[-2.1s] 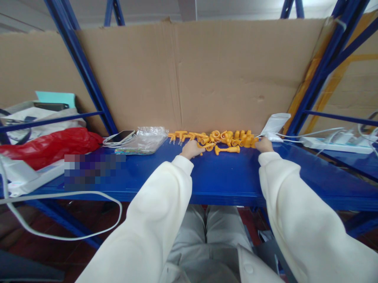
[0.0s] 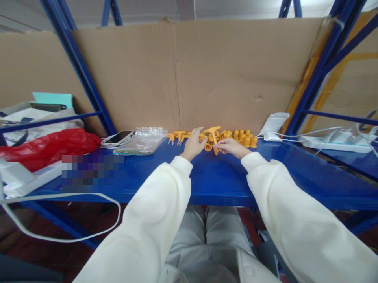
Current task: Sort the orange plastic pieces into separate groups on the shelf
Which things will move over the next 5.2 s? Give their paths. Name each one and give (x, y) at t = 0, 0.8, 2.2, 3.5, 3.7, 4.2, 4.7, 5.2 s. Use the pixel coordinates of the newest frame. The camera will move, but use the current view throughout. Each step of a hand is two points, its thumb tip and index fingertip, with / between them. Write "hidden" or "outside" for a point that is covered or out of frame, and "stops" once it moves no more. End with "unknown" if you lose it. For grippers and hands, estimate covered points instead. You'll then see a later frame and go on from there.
orange T-shaped handle with metal tip: (213, 134) (212, 131) (187, 133) hidden hidden hidden hidden hidden
orange plastic cone cap: hidden hidden hidden hidden hidden hidden (224, 124) (215, 135)
left hand: (205, 138)/(205, 128) (217, 147)/(219, 150) (189, 141)/(191, 142) (189, 139)/(189, 135) (195, 138)/(201, 132) (196, 133)/(199, 130) (209, 132)/(207, 130) (197, 139)/(195, 130)
right hand: (209, 145)/(218, 150) (210, 136)/(217, 144) (213, 154)/(210, 148) (214, 153)/(209, 149) (215, 153)/(209, 149) (214, 153)/(209, 149) (214, 138)/(216, 129) (214, 140)/(212, 131)

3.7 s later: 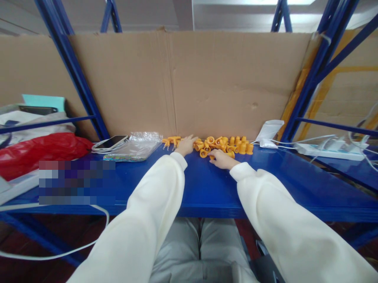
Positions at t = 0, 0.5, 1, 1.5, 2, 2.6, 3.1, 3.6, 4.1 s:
orange T-shaped handle with metal tip: hidden (197, 137) (200, 135) (194, 141) (193, 143) stops
orange plastic cone cap: hidden hidden (220, 131) (211, 142) (208, 146) (207, 144) (207, 146) (207, 146) (209, 144)
left hand: (191, 144)/(197, 138) (192, 139)/(195, 136) (204, 138)/(202, 136) (192, 146)/(190, 136) (189, 145)/(192, 130) (190, 148)/(189, 135) (189, 148)/(189, 135) (190, 148)/(190, 135) (192, 149)/(189, 138)
right hand: (210, 160)/(205, 155) (210, 160)/(205, 156) (210, 145)/(212, 135) (210, 146)/(208, 137) (208, 150)/(204, 144) (207, 143)/(207, 140) (206, 147)/(210, 143) (206, 144)/(211, 145) (211, 148)/(208, 143)

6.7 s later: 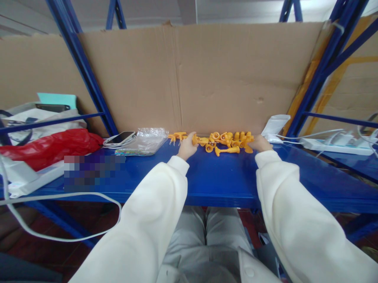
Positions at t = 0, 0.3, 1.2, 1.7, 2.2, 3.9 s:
orange T-shaped handle with metal tip: (198, 140) (200, 140) (214, 137) (217, 137) (213, 136) (194, 134)
left hand: (197, 145)/(196, 133) (198, 145)/(200, 131) (210, 145)/(210, 146) (216, 150)/(214, 154) (215, 149)/(214, 153) (197, 139)/(199, 136)
right hand: (246, 140)/(251, 136) (219, 139)/(223, 144) (207, 148)/(215, 153) (206, 145)/(219, 149) (209, 139)/(218, 147) (219, 150)/(215, 152)

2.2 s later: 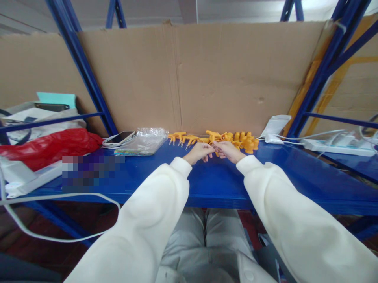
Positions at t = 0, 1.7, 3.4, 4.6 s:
orange T-shaped handle with metal tip: (212, 137) (193, 134) hidden hidden
left hand: (214, 150)/(213, 154) (196, 139)/(198, 136) (207, 135)/(206, 134) (211, 141)/(214, 133)
right hand: (208, 140)/(217, 148) (218, 151)/(215, 152) (217, 151)/(213, 152) (211, 138)/(213, 140)

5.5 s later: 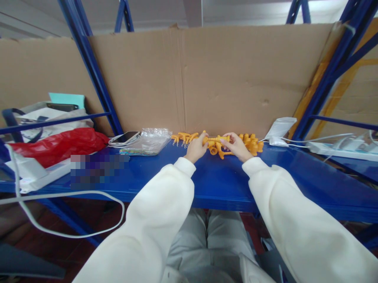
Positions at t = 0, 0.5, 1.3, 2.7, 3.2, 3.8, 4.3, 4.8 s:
left hand: (206, 143)/(208, 136) (202, 141)/(204, 134) (201, 146)/(204, 141) (201, 145)/(203, 138) (201, 142)/(205, 135) (201, 141)/(202, 127) (201, 144)/(200, 133) (199, 143)/(200, 133)

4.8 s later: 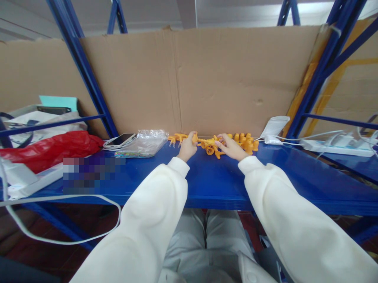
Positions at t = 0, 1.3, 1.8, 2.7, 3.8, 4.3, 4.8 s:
orange T-shaped handle with metal tip: (198, 140) (196, 140) (196, 138) (194, 141) (189, 139) (192, 135) (195, 136)
orange plastic cone cap: (214, 142) (222, 147) (222, 149) (222, 145) stops
left hand: (196, 144)/(196, 133) (193, 144)/(193, 134) (193, 143)/(195, 136) (191, 147)/(194, 141) (191, 155)/(194, 153) (191, 140)/(190, 141) (191, 141)/(190, 141)
right hand: (213, 143)/(214, 139) (221, 151)/(220, 147) (221, 152)/(219, 151) (221, 148)/(221, 145) (220, 150)/(220, 148) stops

